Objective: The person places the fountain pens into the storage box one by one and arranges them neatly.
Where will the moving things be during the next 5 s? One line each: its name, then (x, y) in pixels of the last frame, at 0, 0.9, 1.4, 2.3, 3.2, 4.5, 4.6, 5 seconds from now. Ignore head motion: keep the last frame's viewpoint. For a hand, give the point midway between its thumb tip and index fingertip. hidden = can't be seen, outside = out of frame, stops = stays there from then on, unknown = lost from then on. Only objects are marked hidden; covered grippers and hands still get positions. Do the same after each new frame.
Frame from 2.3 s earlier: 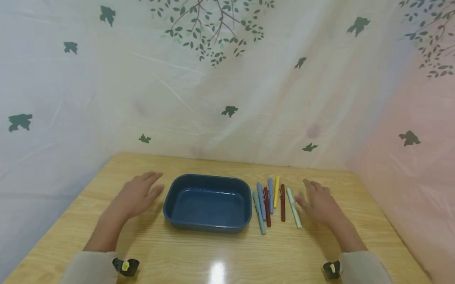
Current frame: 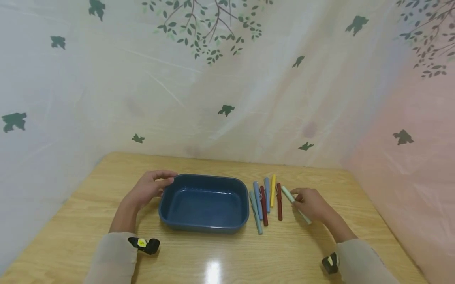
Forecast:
pale mint green fountain pen: (296, 204) (302, 198) (294, 186) (264, 173) (231, 172) (196, 188) (194, 190) (189, 199)
right hand: (293, 198) (299, 189) (293, 178) (262, 165) (229, 163) (194, 180) (192, 183) (188, 192)

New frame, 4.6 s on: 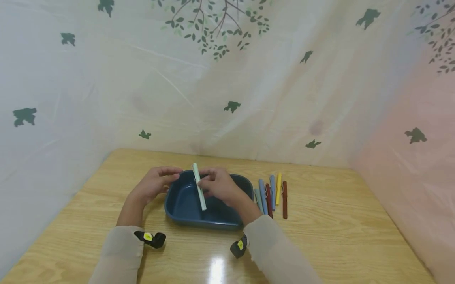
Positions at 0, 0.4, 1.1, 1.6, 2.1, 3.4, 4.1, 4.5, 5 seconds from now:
pale mint green fountain pen: (200, 186) (195, 195) (189, 198) stops
right hand: (197, 179) (194, 188) (188, 194) (185, 197) (187, 199) (195, 194) (204, 178) (219, 169) (241, 164)

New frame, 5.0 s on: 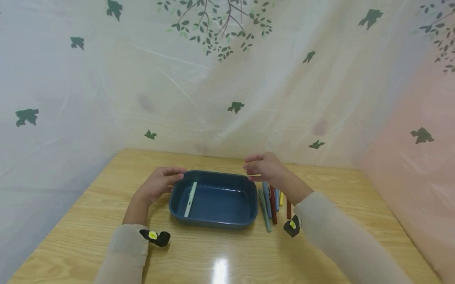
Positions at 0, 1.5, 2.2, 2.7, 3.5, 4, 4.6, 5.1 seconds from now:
dark red fountain pen: (289, 204) (289, 204) (284, 197) (285, 197) (288, 193) (283, 184) (270, 169) (261, 165)
right hand: (244, 164) (291, 187) (288, 191) (288, 192) (291, 189) (284, 179) (270, 167) (260, 162)

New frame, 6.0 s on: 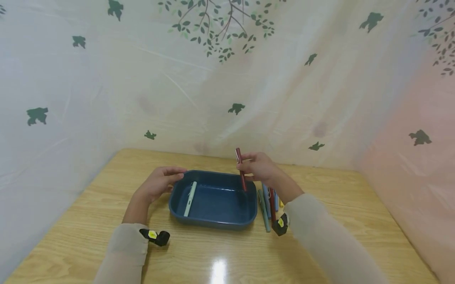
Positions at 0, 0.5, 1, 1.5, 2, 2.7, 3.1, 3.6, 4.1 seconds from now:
dark red fountain pen: (241, 170) (229, 174) (215, 182) (206, 190) (202, 195) (197, 199) stops
right hand: (237, 163) (225, 168) (210, 175) (202, 183) (199, 188) (195, 195) stops

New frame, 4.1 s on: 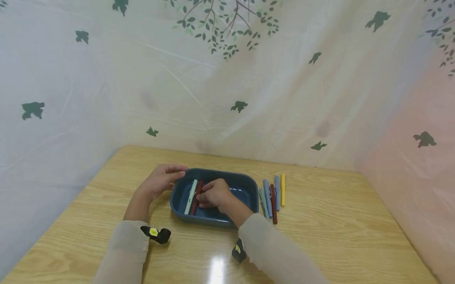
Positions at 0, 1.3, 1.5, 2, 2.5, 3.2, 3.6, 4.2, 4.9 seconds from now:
right hand: (199, 195) (218, 172) (227, 169) (253, 169) (272, 179) (284, 187) (284, 187) (284, 188) (287, 181)

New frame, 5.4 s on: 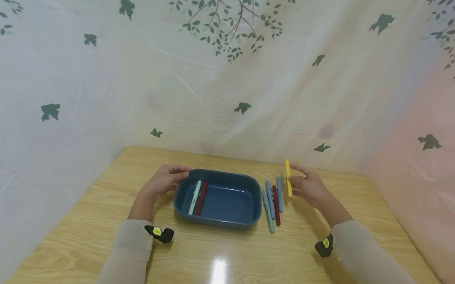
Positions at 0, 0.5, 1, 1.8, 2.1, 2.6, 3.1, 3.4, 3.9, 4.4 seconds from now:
yellow fountain pen: (289, 178) (291, 176) (281, 174) (259, 169) (253, 168) (240, 176) (226, 187) (222, 195) (218, 199) (213, 198)
right hand: (290, 172) (291, 171) (282, 167) (257, 162) (248, 162) (234, 170) (222, 181) (219, 188) (217, 193) (213, 194)

